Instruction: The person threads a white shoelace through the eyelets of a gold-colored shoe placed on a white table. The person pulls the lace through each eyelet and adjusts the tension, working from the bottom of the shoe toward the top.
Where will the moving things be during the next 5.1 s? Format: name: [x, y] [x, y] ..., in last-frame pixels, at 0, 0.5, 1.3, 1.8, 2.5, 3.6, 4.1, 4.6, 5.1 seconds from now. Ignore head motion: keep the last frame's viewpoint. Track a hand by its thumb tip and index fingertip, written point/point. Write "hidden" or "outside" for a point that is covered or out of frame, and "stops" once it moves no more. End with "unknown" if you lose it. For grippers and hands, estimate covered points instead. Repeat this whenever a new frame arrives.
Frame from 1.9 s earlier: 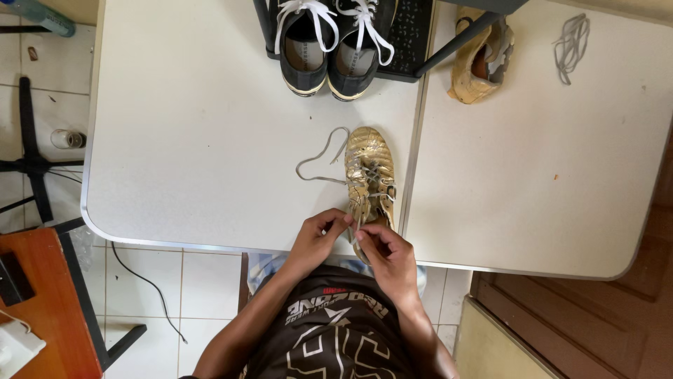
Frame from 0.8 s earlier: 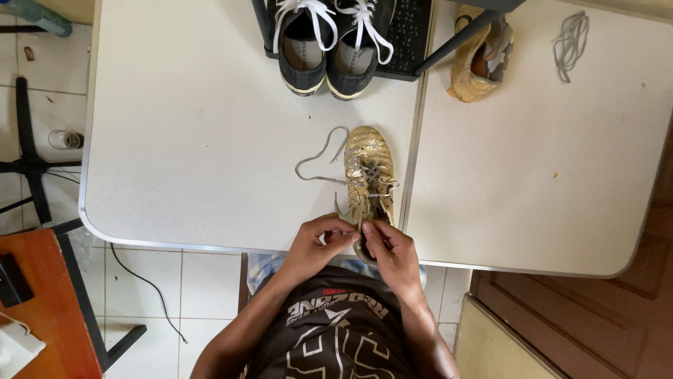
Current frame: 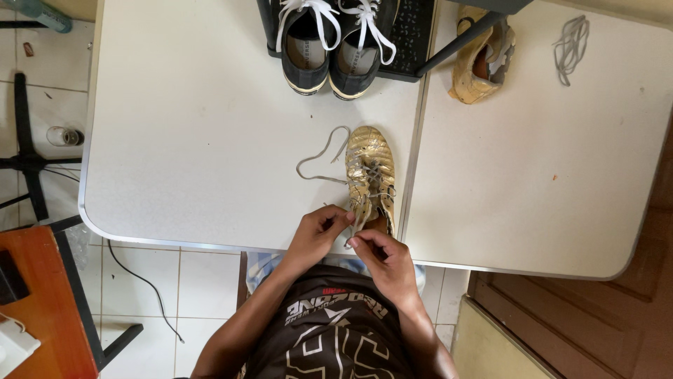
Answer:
left hand: [349, 217]/[351, 222] [350, 222]/[353, 222] [354, 246]/[353, 245] [353, 213]/[359, 222] [354, 213]/[360, 216] [347, 218]/[348, 222] [361, 210]/[353, 198] [354, 203]/[353, 196] [352, 204]/[350, 200]
right hand: [356, 243]/[353, 241] [356, 243]/[352, 239] [364, 232]/[357, 230] [363, 236]/[359, 233] [372, 235]/[367, 230] [366, 232]/[364, 225] [382, 222]/[384, 214] [381, 210]/[386, 197] [380, 213]/[385, 201]

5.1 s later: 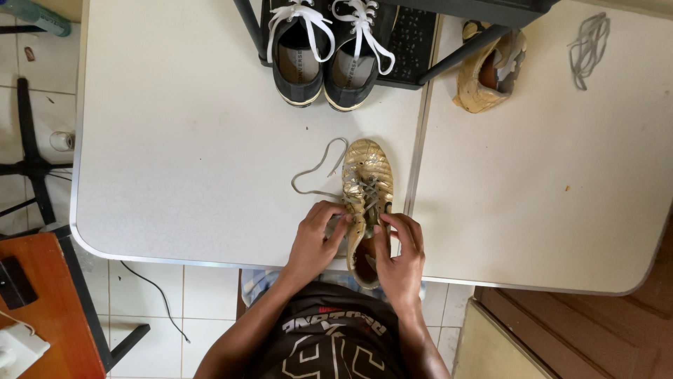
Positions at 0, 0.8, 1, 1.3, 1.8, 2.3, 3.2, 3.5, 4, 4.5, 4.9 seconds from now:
off-white shoelace: [357, 198] [355, 201] [338, 202] [340, 199] [339, 195] [345, 204] [366, 209] [367, 201] stops
left hand: [349, 219]/[348, 214] [344, 212]/[348, 213] [329, 185]/[333, 179] [318, 181]/[336, 169] [320, 182]/[328, 168] [323, 206]/[326, 201] [363, 220]/[369, 210] [368, 219]/[375, 212] [373, 212]/[374, 202] stops
right hand: [378, 228]/[383, 215] [379, 224]/[384, 214] [382, 223]/[387, 213] [386, 221]/[390, 213] [391, 221]/[391, 214] [387, 227]/[390, 217] [380, 226]/[390, 217] [387, 225]/[394, 215] [393, 221]/[396, 211] [382, 225]/[388, 210] [386, 211]/[387, 204]

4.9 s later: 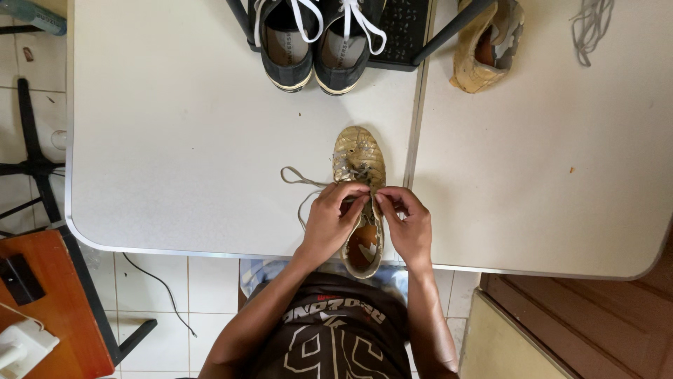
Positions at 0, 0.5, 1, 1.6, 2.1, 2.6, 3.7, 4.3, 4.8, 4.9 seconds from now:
off-white shoelace: [357, 183] [367, 191] [377, 194] [379, 195] [381, 193] [382, 193] [387, 191] stops
left hand: [366, 199]/[366, 188] [357, 193]/[356, 184] [372, 200]/[374, 193] [378, 192]/[379, 186] [382, 192]/[379, 186] [378, 201]/[375, 192] [388, 192]/[385, 184] [378, 200]/[377, 191] [388, 193]/[385, 186] [389, 193]/[386, 185]

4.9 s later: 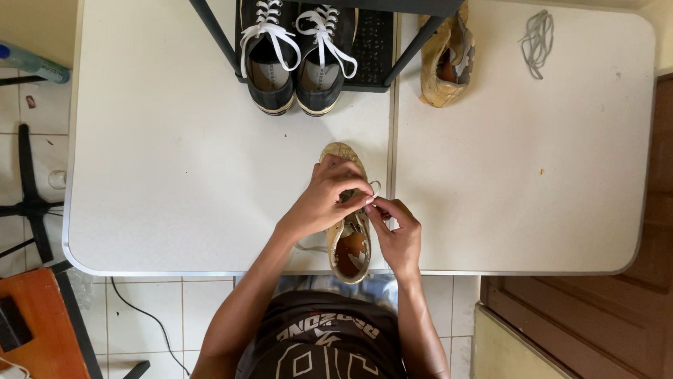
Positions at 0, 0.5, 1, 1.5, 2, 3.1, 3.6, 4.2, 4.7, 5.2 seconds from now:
left hand: [372, 203]/[369, 196] [367, 203]/[363, 198] [363, 209]/[361, 203] [366, 216]/[366, 207] [367, 207]/[366, 202] [370, 202]/[365, 198] [367, 210]/[367, 201] [373, 202]/[371, 196] [370, 196]/[366, 191] [368, 203]/[366, 199]

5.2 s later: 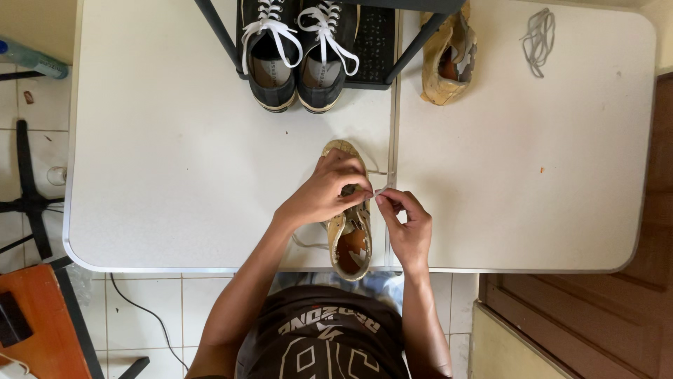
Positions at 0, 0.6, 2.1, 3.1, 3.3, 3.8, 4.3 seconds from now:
off-white shoelace: [376, 191] [378, 188] [354, 192] [354, 192] [354, 192] [360, 195] [350, 191]
left hand: [369, 200]/[367, 195] [375, 194]/[371, 190] [332, 215]/[330, 210] [332, 215]/[330, 209] [332, 214]/[328, 209] [331, 213]/[328, 209] [331, 213]/[330, 201]
right hand: [380, 199]/[381, 193] [366, 203]/[369, 195] [367, 205]/[367, 198] [363, 204]/[363, 198] [367, 204]/[367, 198] [375, 208]/[375, 203] [362, 206]/[363, 195]

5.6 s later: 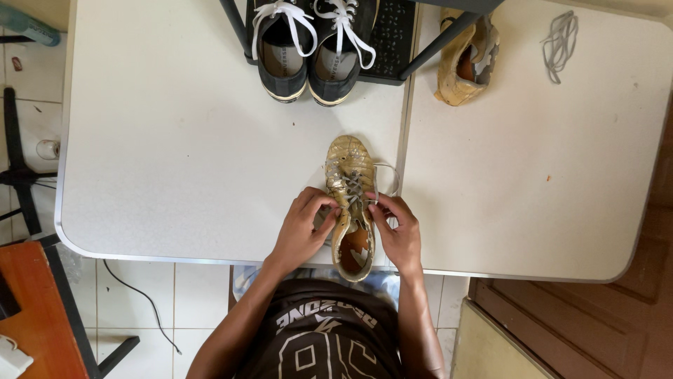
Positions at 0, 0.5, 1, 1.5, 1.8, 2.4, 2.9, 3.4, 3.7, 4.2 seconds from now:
off-white shoelace: [360, 192] [361, 193] [363, 195] [361, 194] [360, 194] [362, 196] [367, 201] [375, 202] [372, 201] [359, 194]
left hand: [336, 214]/[333, 206] [339, 213]/[335, 206] [338, 212]/[335, 207] [340, 211]/[339, 204] [336, 207]/[332, 207] [334, 206]/[334, 207] [329, 211]/[333, 206] [343, 218]/[346, 209] [344, 221]/[345, 211] [335, 216]/[339, 203]
right hand: [372, 208]/[371, 195] [376, 208]/[375, 201] [381, 210]/[379, 202] [372, 207]/[372, 200] [374, 206]/[373, 200] [378, 208]/[375, 205] [399, 207]/[390, 206] [422, 214]/[413, 211] [419, 218]/[410, 215] [351, 223]/[369, 202]

